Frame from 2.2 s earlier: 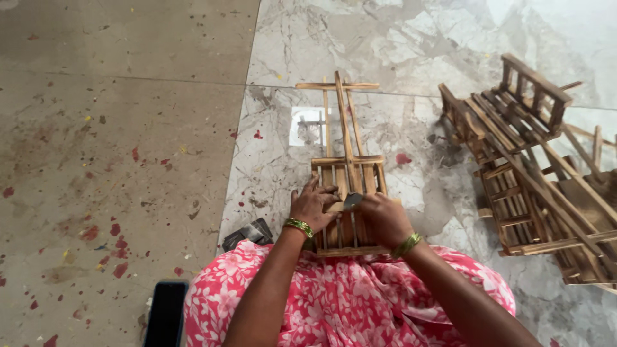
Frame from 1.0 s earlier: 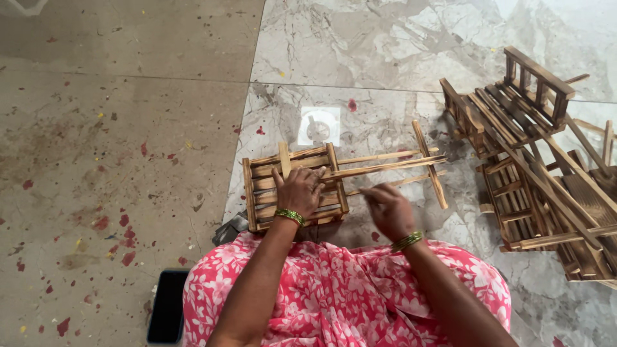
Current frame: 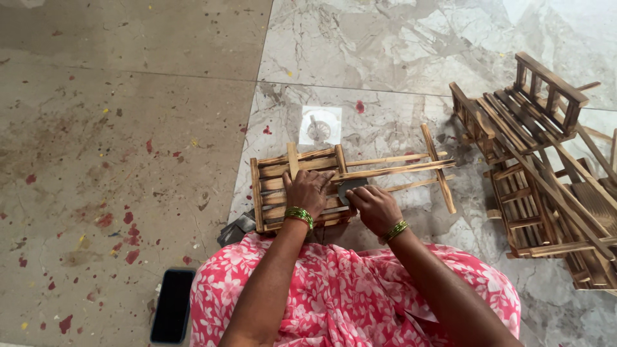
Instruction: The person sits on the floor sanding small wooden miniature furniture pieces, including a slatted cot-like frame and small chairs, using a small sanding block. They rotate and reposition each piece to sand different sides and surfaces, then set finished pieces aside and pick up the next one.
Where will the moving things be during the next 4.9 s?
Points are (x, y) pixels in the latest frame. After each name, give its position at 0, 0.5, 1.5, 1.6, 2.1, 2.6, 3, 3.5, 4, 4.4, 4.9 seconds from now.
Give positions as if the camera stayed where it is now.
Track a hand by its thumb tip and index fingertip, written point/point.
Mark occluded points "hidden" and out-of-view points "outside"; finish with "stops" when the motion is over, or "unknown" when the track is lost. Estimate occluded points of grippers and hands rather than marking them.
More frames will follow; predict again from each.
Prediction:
miniature slatted wooden cart with long shafts: (319, 182) (319, 181) (317, 182) (316, 181) (316, 182) (317, 181) (319, 181) (317, 181) (318, 182) (317, 185) (335, 184)
small dark gray piece of sandpaper: (353, 190) (358, 198) (355, 191) (360, 203) (354, 192) (358, 197) (358, 201) (353, 190) (371, 192) (401, 197) (371, 197)
left hand: (328, 184)/(332, 172) (327, 183)/(331, 173) (326, 183)/(330, 171) (326, 186)/(331, 173) (327, 181)/(330, 171) (327, 181)/(330, 170) (327, 183)/(330, 173) (326, 182)/(330, 172) (327, 182)/(331, 171) (259, 179)/(236, 166) (286, 198)/(273, 197)
right hand: (358, 208)/(350, 198) (361, 210)/(352, 199) (363, 211)/(354, 200) (360, 213)/(351, 202) (361, 206)/(352, 198) (359, 207)/(350, 200) (359, 211)/(350, 201) (358, 207)/(351, 199) (372, 197)/(366, 190) (407, 195)/(404, 189) (369, 214)/(366, 210)

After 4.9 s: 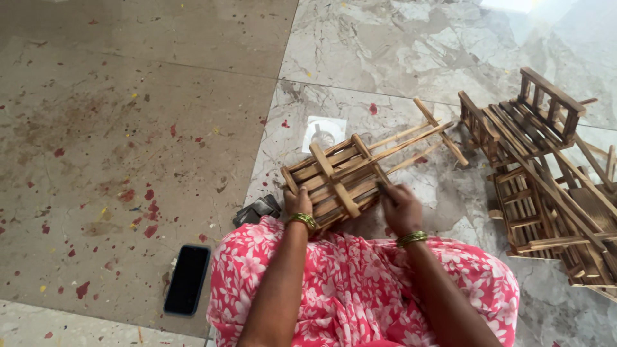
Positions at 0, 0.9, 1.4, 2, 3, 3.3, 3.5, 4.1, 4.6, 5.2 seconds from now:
small dark gray piece of sandpaper: (383, 183) (380, 196) (384, 194) (366, 185) (366, 190) (385, 179) (390, 190) (383, 184) (379, 183) (365, 190)
right hand: (380, 198)/(378, 194) (383, 204)/(376, 199) (387, 205)/(380, 200) (372, 190)/(370, 195) (370, 192)/(366, 188) (384, 186)/(384, 184) (385, 192)/(388, 187) (381, 192)/(381, 182) (375, 195)/(373, 186) (376, 185)/(372, 184)

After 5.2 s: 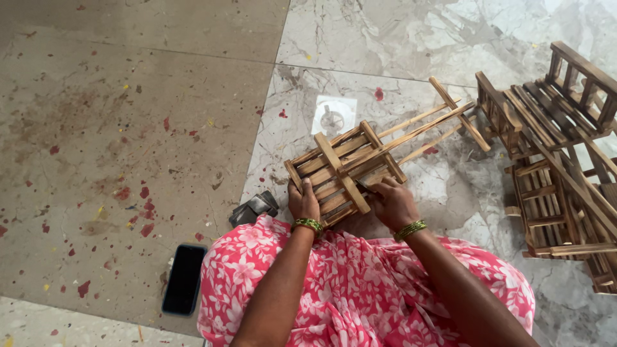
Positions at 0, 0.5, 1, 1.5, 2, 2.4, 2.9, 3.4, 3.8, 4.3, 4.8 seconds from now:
small dark gray piece of sandpaper: (365, 189) (393, 175) (365, 190) (397, 177) (366, 193) (373, 188) (369, 171) (384, 164) (367, 173) (378, 168) (372, 175)
right hand: (378, 184)/(373, 183) (390, 183)/(386, 181) (377, 194)/(375, 188) (389, 183)/(387, 182) (381, 193)/(379, 189) (380, 187)/(375, 186) (371, 177)/(367, 173) (374, 181)/(377, 176) (371, 174)/(369, 175) (375, 175)/(372, 173) (378, 175)/(372, 175)

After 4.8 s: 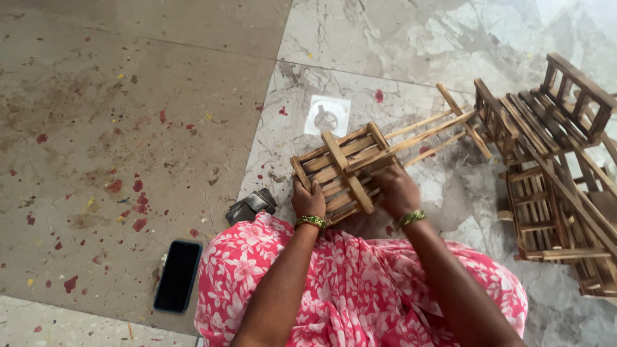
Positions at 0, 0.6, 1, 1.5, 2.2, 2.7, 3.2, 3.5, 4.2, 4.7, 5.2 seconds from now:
small dark gray piece of sandpaper: (372, 176) (377, 170) (388, 165) (372, 174) (372, 178) (376, 172) (364, 176) (382, 173) (379, 191) (402, 187) (385, 201)
right hand: (379, 177)/(373, 176) (380, 175)/(385, 172) (381, 175)/(382, 175) (378, 173)/(379, 172) (381, 175)/(377, 180) (378, 179)/(376, 175) (372, 178)/(373, 174) (380, 176)/(382, 178) (386, 188)/(388, 192) (393, 196)/(391, 193) (393, 201)/(395, 199)

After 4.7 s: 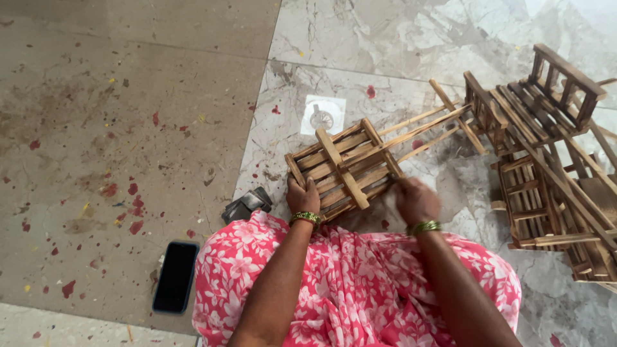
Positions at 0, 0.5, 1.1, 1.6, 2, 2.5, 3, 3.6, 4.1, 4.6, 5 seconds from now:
miniature slatted wooden cart with long shafts: (358, 160) (356, 161) (357, 159) (368, 159) (368, 156) (371, 154) (371, 154) (372, 153) (372, 152) (378, 158) (378, 156)
small dark gray piece of sandpaper: (395, 180) (379, 194) (399, 184) (377, 203) (375, 198) (361, 215) (371, 212) (364, 217) (383, 196) (360, 201) (328, 178)
left hand: (311, 177)/(297, 171) (309, 177)/(296, 172) (301, 174)/(295, 171) (339, 202)/(330, 196) (342, 204)/(340, 198) (344, 205)/(340, 197) (345, 204)/(342, 196) (345, 204)/(341, 198) (346, 202)/(342, 195) (335, 196)/(305, 180) (337, 194)/(308, 175)
right hand: (386, 190)/(385, 186) (387, 194)/(389, 192) (399, 185)/(407, 181) (379, 211)/(385, 208) (373, 207)/(377, 211) (376, 203)/(375, 208) (373, 211)/(378, 216) (374, 211)/(377, 217) (383, 204)/(388, 201) (365, 204)/(365, 201) (332, 180)/(331, 179)

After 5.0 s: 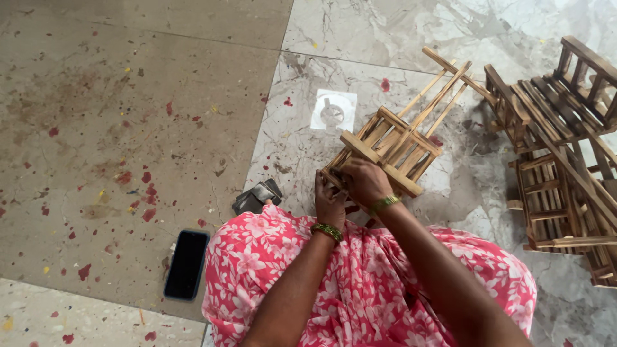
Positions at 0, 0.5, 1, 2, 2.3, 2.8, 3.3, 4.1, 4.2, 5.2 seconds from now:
small dark gray piece of sandpaper: (339, 172) (329, 164) (341, 174) (367, 196) (334, 166) (361, 188) (376, 203) (352, 179) (336, 165) (374, 202)
right hand: (343, 173)/(342, 172) (336, 165)/(334, 166) (346, 174)/(344, 175) (368, 196)/(364, 196) (342, 169)/(339, 171) (366, 192)/(363, 190) (378, 206)/(375, 201) (358, 183)/(356, 182) (344, 165)/(339, 166) (375, 203)/(374, 198)

